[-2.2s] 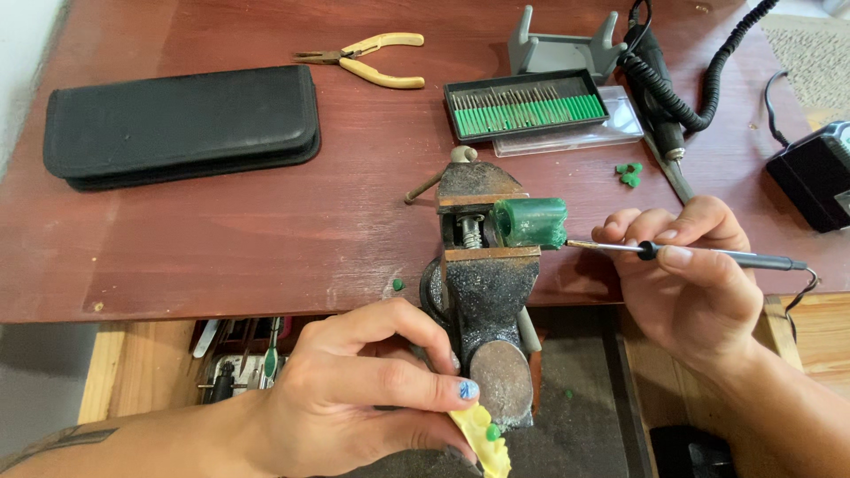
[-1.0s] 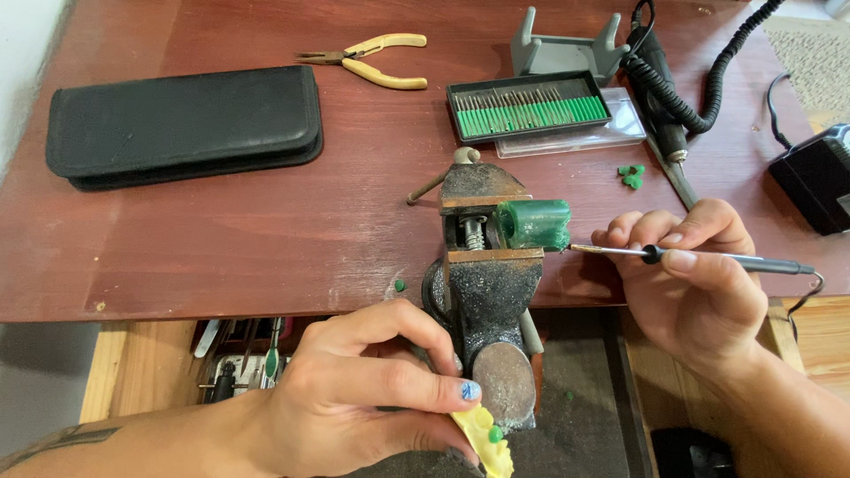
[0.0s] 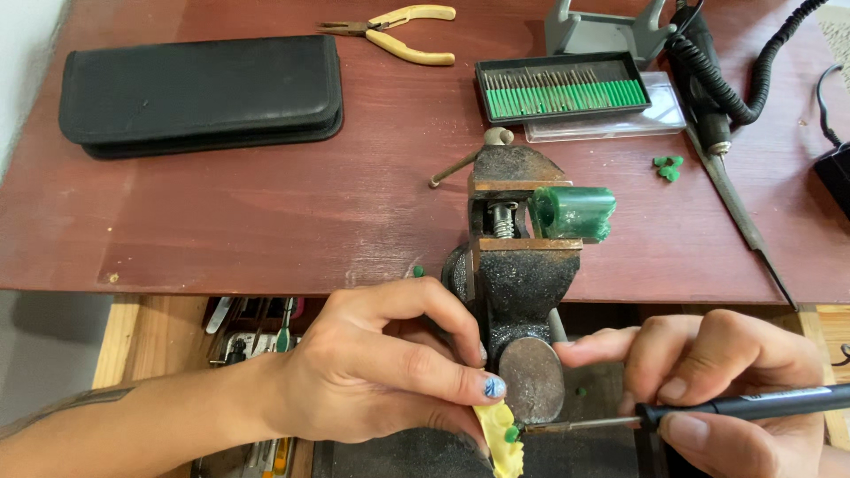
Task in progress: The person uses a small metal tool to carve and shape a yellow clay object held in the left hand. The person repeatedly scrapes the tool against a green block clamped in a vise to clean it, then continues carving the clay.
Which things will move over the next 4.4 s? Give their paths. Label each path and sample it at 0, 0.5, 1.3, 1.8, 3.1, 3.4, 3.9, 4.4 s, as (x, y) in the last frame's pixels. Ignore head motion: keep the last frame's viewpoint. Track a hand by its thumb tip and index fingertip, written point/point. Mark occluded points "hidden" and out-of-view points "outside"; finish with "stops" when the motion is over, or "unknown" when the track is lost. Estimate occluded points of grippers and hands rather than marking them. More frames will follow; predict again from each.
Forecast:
right hand: (674, 412)/(691, 416) (669, 414)/(688, 415) (673, 413)/(691, 406) (681, 422)/(691, 409) (676, 429)/(685, 412) (684, 432)/(691, 413) (675, 431)/(686, 416) (676, 429)/(684, 412)

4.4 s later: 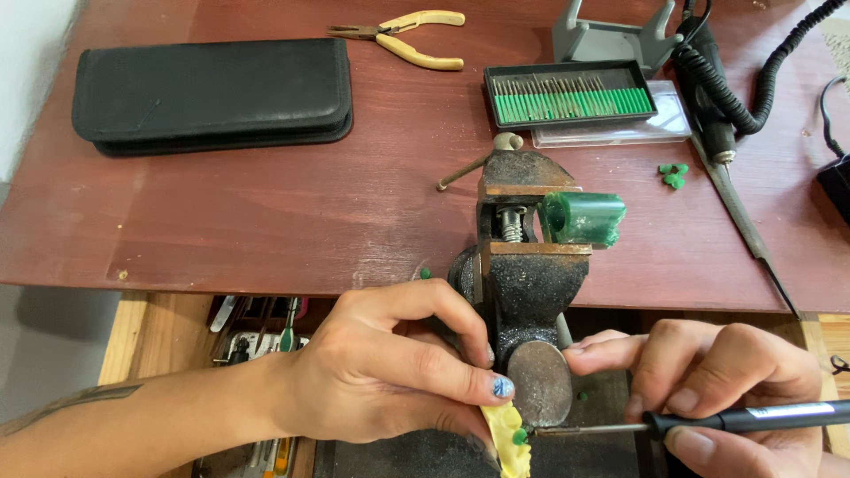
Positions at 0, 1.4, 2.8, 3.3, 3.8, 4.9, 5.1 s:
black wax pen with metal tip: (704, 422) (707, 420) (707, 418) (703, 422) (705, 421) (703, 395) (701, 395)
right hand: (682, 434)/(690, 418) (684, 431)/(693, 413) (686, 427)/(692, 413) (677, 430)/(689, 414) (684, 431)/(692, 415) (694, 405)/(684, 386) (690, 404)/(680, 385)

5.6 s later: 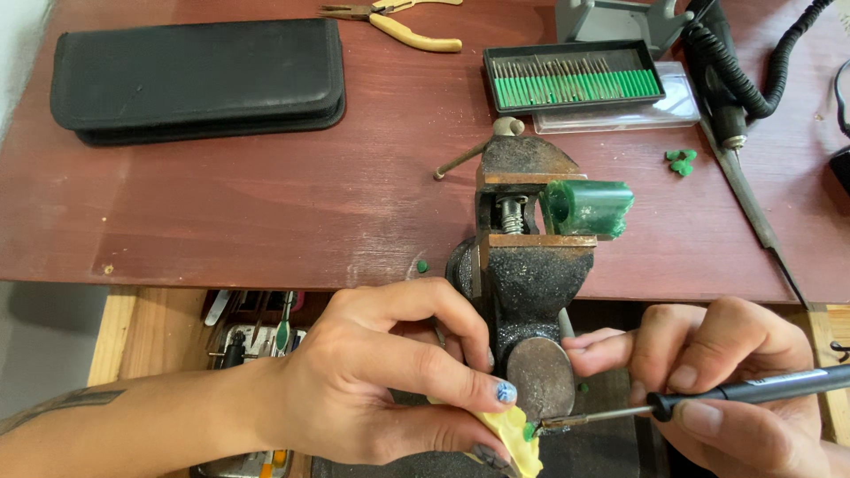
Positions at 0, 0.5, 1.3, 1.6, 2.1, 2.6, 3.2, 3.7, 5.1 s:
black wax pen with metal tip: (709, 398) (712, 399) (786, 253) (761, 251) (757, 248) (757, 247) (756, 247) (785, 328) (711, 403)
left hand: (494, 448)/(502, 404) (493, 447)/(504, 401) (495, 433)/(509, 396) (496, 433)/(508, 396) (494, 439)/(507, 396) (491, 435)/(508, 397) stops
right hand: (692, 407)/(690, 393) (695, 406)/(690, 396) (783, 256)/(775, 246) (746, 260)/(750, 244) (738, 253)/(743, 241) (742, 253)/(743, 241) (741, 253)/(743, 240) (780, 347)/(761, 324) (682, 419)/(692, 402)

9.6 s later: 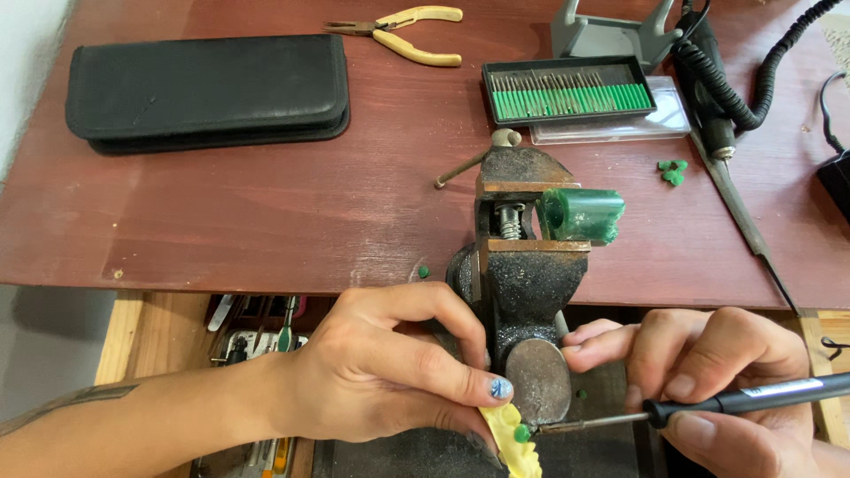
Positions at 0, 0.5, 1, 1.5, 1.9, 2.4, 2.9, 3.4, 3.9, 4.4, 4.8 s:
yellow dental model with green wax: (511, 441) (510, 441) (512, 441) (510, 441) (510, 441) (510, 441) (510, 441) (510, 442) (509, 452) (515, 458) outside
black wax pen with metal tip: (705, 406) (707, 406) (706, 405) (705, 401) (703, 398) (706, 399) (703, 400) (708, 390) (744, 368) (755, 369) (785, 366)
left hand: (486, 427)/(502, 391) (489, 428)/(501, 391) (487, 428)/(502, 391) (485, 427)/(501, 391) (486, 427)/(501, 393) (486, 426)/(501, 393) (485, 428)/(501, 391) (490, 431)/(502, 391) (475, 429)/(469, 436) outside/(489, 437) outside/(510, 475)
right hand: (682, 421)/(683, 398) (685, 423)/(689, 401) (681, 420)/(685, 398) (677, 415)/(682, 397) (679, 411)/(682, 397) (685, 413)/(683, 398) (675, 412)/(681, 398) (687, 409)/(681, 385) (716, 378)/(706, 360) (723, 380)/(715, 358) (755, 378)/(747, 356)

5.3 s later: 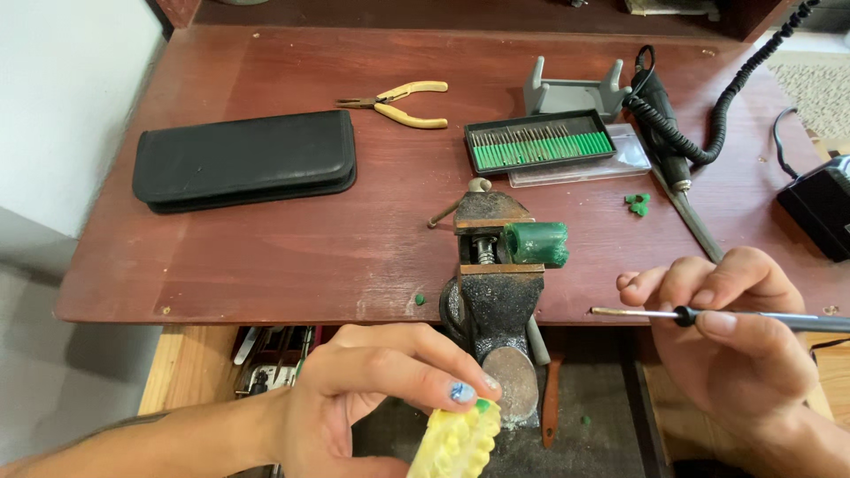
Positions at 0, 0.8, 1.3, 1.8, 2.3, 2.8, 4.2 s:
yellow dental model with green wax: (454, 442) (470, 413) (465, 421) (460, 415) (459, 418) (464, 418) (455, 435)
black wax pen with metal tip: (729, 319) (692, 281) (688, 281) (688, 281) (687, 281) (687, 282) (651, 410)
left hand: (416, 473)/(457, 402) (429, 433)/(468, 382) (421, 452)/(464, 388) (422, 442)/(456, 376) (430, 432)/(456, 380) (434, 438)/(461, 380) (434, 458)/(447, 403)
right hand: (714, 327)/(705, 311) (671, 289)/(675, 273) (668, 288)/(671, 276) (668, 288)/(673, 274) (671, 290)/(675, 276) (670, 290)/(676, 275) (636, 423)/(639, 398)

